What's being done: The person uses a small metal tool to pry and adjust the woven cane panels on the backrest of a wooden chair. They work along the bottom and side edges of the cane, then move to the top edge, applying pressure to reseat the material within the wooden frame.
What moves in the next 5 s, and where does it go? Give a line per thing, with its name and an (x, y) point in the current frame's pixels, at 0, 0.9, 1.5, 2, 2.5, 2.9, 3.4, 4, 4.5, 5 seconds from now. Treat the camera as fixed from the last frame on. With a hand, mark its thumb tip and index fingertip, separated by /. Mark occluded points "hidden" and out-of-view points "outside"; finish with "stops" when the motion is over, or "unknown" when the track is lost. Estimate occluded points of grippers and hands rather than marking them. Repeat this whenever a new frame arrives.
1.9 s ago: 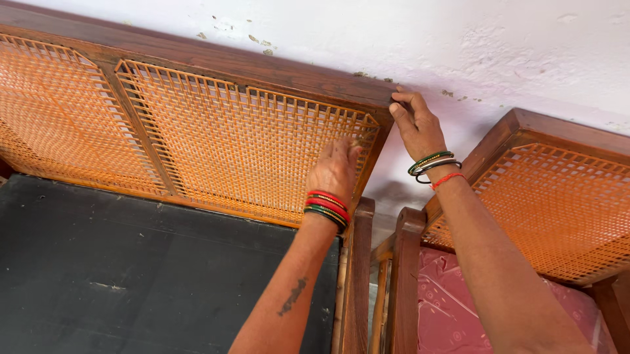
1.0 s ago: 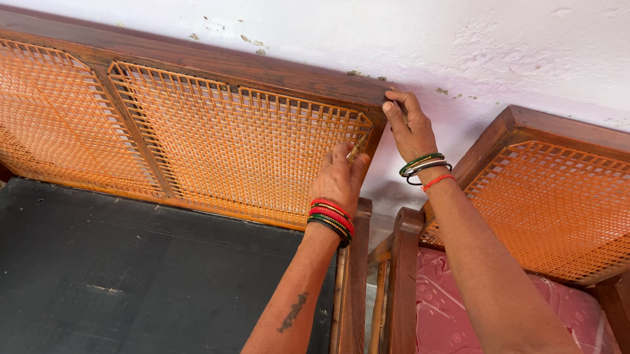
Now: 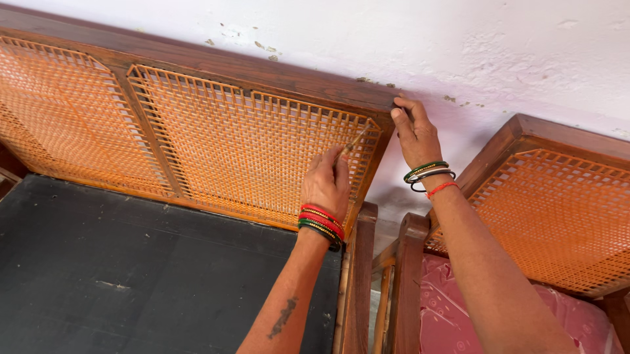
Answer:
small brass-handled metal pick tool: (352, 144) (347, 138) (358, 138) (353, 133) (351, 138) (358, 125) (348, 135) (354, 140) (345, 128) (346, 129)
left hand: (343, 156)/(339, 148) (349, 142)/(342, 132) (360, 157)/(363, 139) (357, 136)/(353, 122) (348, 156)/(357, 137) (352, 131)/(355, 135) (357, 138)/(348, 129) (356, 149)/(353, 131) (341, 151)/(342, 133) (345, 140)/(340, 126)
right hand: (395, 111)/(397, 104) (388, 124)/(400, 99) (385, 133)/(401, 103) (374, 166)/(384, 139) (407, 127)/(421, 118) (395, 102)/(402, 93) (395, 102)/(399, 96) (394, 104)/(398, 96) unknown

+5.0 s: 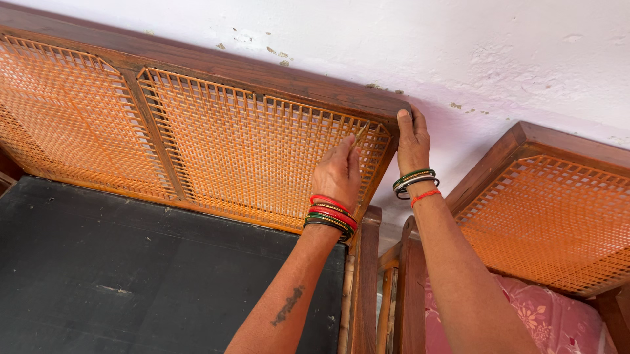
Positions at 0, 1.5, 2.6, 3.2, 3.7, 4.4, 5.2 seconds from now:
small brass-handled metal pick tool: (358, 137) (238, 112) (250, 117) (245, 113) (248, 113) (235, 111) (249, 140)
left hand: (357, 147)/(353, 133) (232, 134)/(231, 118) (251, 136)/(251, 116) (245, 132)/(239, 114) (247, 133)/(246, 116) (240, 126)/(234, 110) (238, 136)/(251, 140)
right hand: (403, 112)/(405, 105) (302, 132)/(317, 93) (302, 132)/(315, 93) (302, 132)/(315, 92) (302, 133)/(315, 94) (302, 133)/(315, 95) (292, 131)/(309, 110)

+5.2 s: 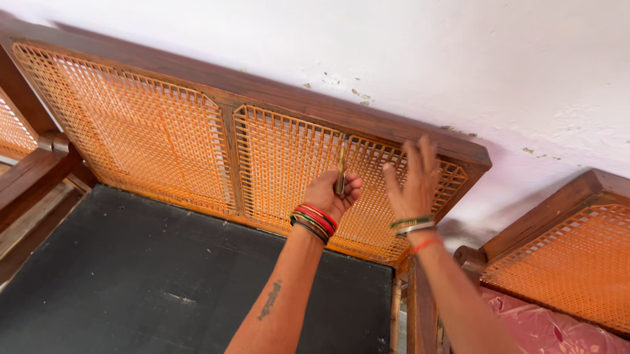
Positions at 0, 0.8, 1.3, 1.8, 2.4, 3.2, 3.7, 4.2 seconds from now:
small brass-handled metal pick tool: (342, 171) (346, 165) (350, 152) (350, 152) (355, 155) (360, 150) stops
left hand: (332, 167)/(344, 171) (337, 162)/(333, 161) (304, 143)/(298, 88) (301, 146)/(302, 93) (290, 151)/(293, 94) (295, 156)/(306, 98) (305, 168)/(323, 106) (305, 168)/(323, 109)
right hand: (385, 166)/(401, 147) (344, 181)/(348, 170) (351, 170)/(358, 156) (350, 170)/(356, 154) (355, 159)/(362, 159) (366, 151)/(365, 161) (363, 152)/(366, 168) (354, 149)/(367, 160)

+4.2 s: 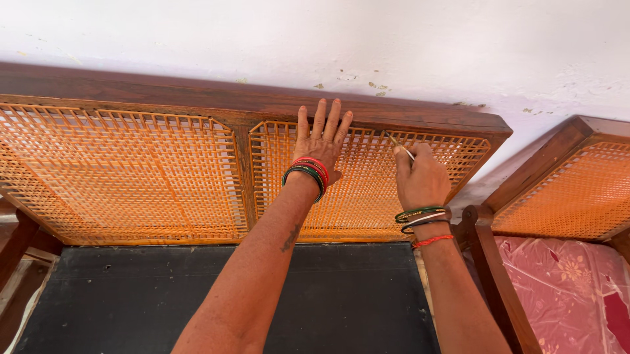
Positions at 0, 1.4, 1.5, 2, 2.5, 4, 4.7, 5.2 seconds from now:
small brass-handled metal pick tool: (402, 148) (383, 157) stops
left hand: (339, 177)/(349, 113) (325, 166)/(316, 103) (326, 166)/(317, 104) (326, 165)/(318, 104) (327, 164)/(319, 103) (324, 157)/(319, 101) (316, 149)/(318, 102) (312, 145)/(319, 102)
right hand: (398, 149)/(411, 156) (384, 164)/(385, 161) (390, 162)/(386, 162) (384, 166)/(380, 164) (381, 161)/(388, 158) (400, 158)/(382, 165) (378, 153)/(384, 149) (382, 160)/(380, 156)

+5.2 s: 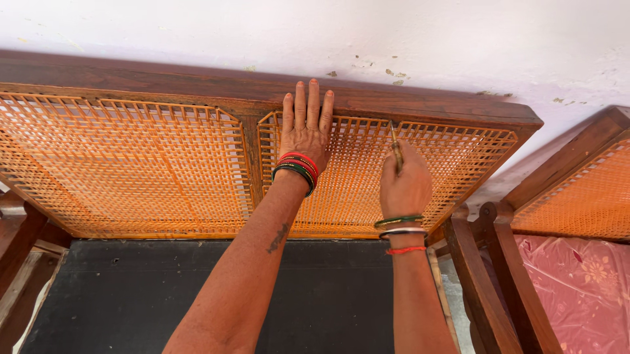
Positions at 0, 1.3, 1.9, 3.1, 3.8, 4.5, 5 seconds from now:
small brass-handled metal pick tool: (396, 148) (395, 147) (364, 144) (289, 140) (289, 135) (288, 137) (285, 141)
left hand: (321, 135)/(328, 88) (315, 134)/(325, 87) (290, 137)/(304, 96) (245, 140)/(254, 96) (248, 144)/(260, 99) (239, 135)/(262, 99) (246, 140)/(253, 97)
right hand: (396, 151)/(394, 147) (401, 148)/(391, 158) (367, 149)/(364, 141) (295, 150)/(292, 138) (292, 141)/(292, 142) (284, 138)/(296, 132) (282, 143)/(293, 141)

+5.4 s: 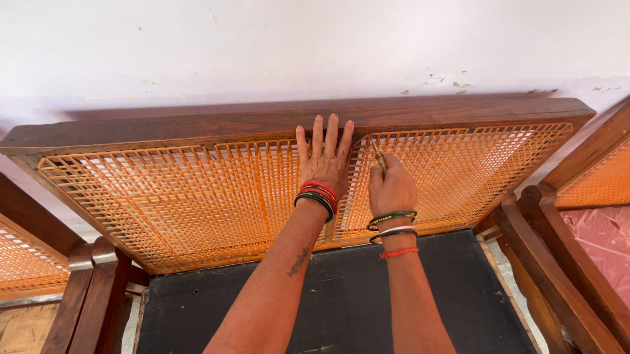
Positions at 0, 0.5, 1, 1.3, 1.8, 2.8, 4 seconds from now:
small brass-handled metal pick tool: (379, 158) (388, 161) (386, 161) (386, 167) (389, 159) (387, 158) (396, 155)
right hand: (376, 163)/(384, 159) (385, 165)/(390, 153) (383, 168)/(389, 158) (379, 173)/(386, 165) (396, 163)/(385, 174) (396, 161)/(381, 165) (393, 156)/(402, 145)

